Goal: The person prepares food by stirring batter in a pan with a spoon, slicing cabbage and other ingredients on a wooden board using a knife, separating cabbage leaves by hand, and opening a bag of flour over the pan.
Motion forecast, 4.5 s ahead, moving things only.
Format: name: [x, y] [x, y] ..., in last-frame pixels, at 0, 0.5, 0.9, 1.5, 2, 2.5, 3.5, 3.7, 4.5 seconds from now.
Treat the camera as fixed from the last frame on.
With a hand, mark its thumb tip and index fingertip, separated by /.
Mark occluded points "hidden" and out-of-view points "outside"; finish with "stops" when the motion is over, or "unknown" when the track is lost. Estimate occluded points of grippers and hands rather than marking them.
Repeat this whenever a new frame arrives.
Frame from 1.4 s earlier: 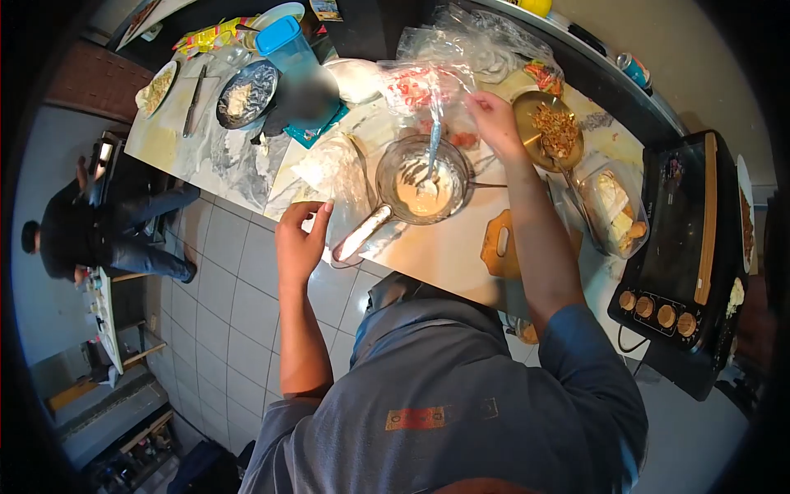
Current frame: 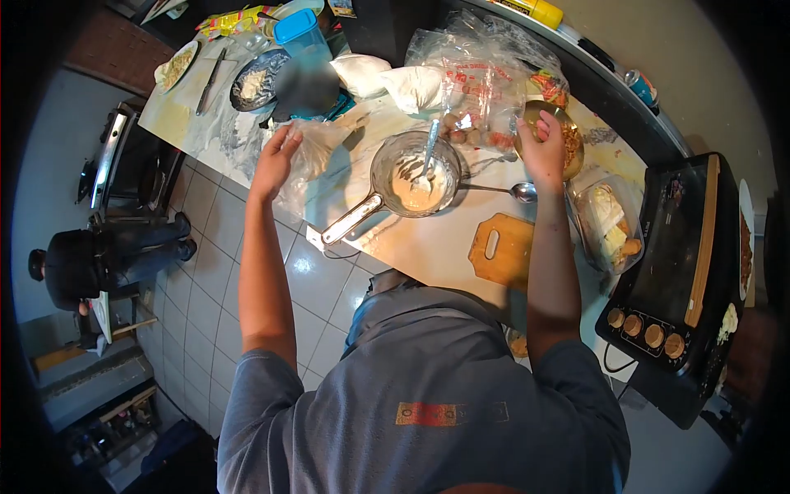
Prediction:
clear plastic bag of flour: [300, 161] [351, 149] [379, 178] [387, 173] [393, 163] [403, 136] [394, 144] [395, 136] [395, 133]
left hand: [300, 132]/[299, 123] [320, 108]/[333, 107] [357, 134]/[364, 124] [379, 137]/[377, 143] [336, 158]/[364, 143] [396, 131]/[399, 135] [382, 137]/[389, 141] [387, 130]/[394, 133] [386, 129]/[390, 133]
right hand: [518, 119]/[541, 112] [454, 166]/[466, 137] [438, 182]/[448, 166] [458, 153]/[456, 149] [461, 144]/[451, 146] [462, 139]/[455, 142] [441, 182]/[440, 146] [446, 174]/[445, 139] [445, 163]/[442, 128]

